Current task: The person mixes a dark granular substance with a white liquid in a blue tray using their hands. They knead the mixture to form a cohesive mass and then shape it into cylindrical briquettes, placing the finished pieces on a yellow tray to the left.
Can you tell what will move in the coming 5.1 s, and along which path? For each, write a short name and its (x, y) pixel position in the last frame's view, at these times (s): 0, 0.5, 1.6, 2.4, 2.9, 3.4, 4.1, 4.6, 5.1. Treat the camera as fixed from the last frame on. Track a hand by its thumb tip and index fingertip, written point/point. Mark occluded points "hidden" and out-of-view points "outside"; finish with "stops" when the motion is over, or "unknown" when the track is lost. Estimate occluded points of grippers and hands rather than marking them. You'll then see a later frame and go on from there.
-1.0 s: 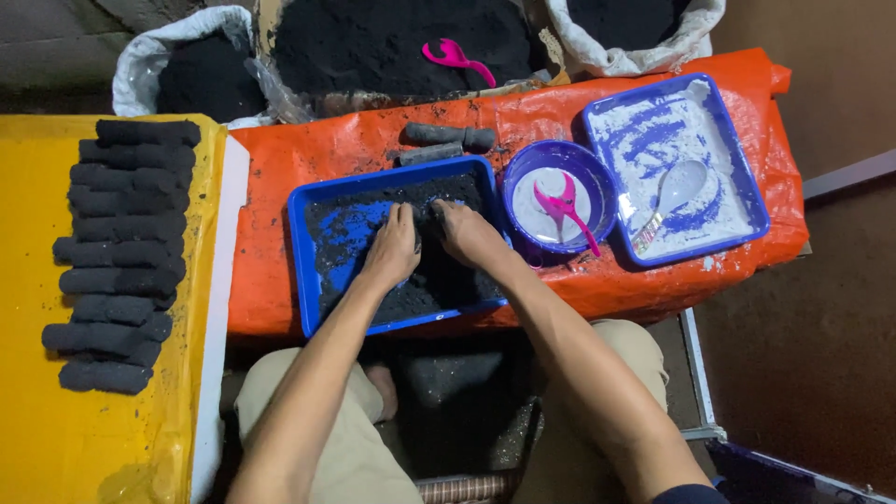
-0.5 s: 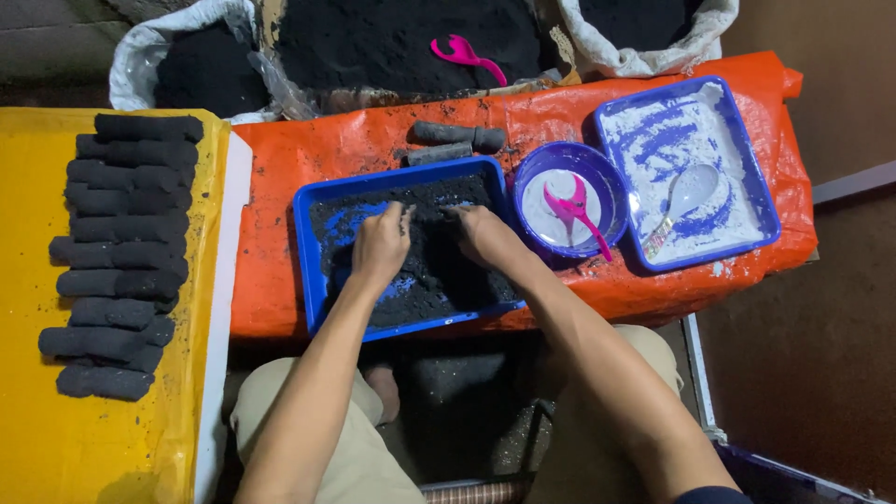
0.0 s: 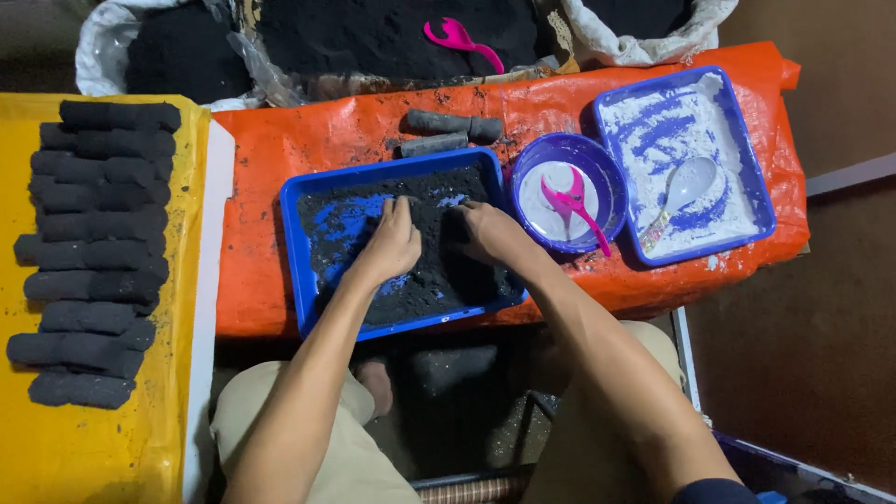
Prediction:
black charcoal mixture: (431, 244) (433, 250) (412, 245) (428, 239) (428, 236) (428, 237) (418, 243) (414, 239) (422, 235)
left hand: (412, 234)/(408, 204) (422, 229)/(428, 219) (420, 196)/(409, 208) (420, 227)/(414, 223) (421, 200)/(400, 236) (418, 235)/(390, 203) (414, 298)/(391, 211) (405, 254)/(405, 212) (408, 234)/(406, 225)
right hand: (461, 251)/(454, 215) (460, 246)/(463, 232) (424, 264)/(414, 238) (441, 214)/(440, 206) (442, 209)/(436, 196) (449, 217)/(445, 193) (460, 291)/(445, 205) (425, 257)/(414, 219) (449, 235)/(433, 211)

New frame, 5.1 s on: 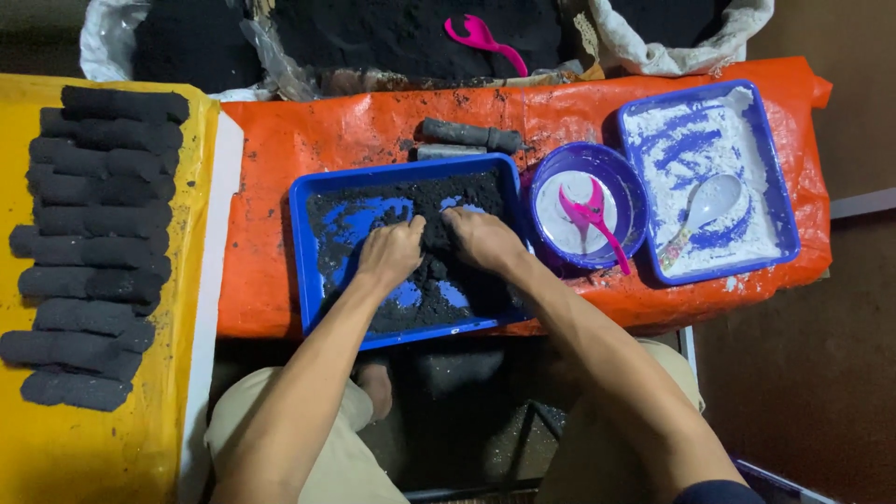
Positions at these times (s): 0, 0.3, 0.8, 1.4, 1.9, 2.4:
black charcoal mixture: (434, 241) (439, 232) (437, 222) (436, 217) (439, 217) (441, 222)
left hand: (420, 239)/(419, 230) (430, 226)/(422, 206) (425, 195)/(425, 199) (403, 173)/(421, 207) (403, 167)/(413, 211) (422, 172)/(416, 215)
right hand: (462, 242)/(447, 216) (463, 235)/(451, 203) (443, 242)/(441, 209) (448, 222)/(452, 196) (448, 217)/(449, 192) (456, 225)/(451, 211)

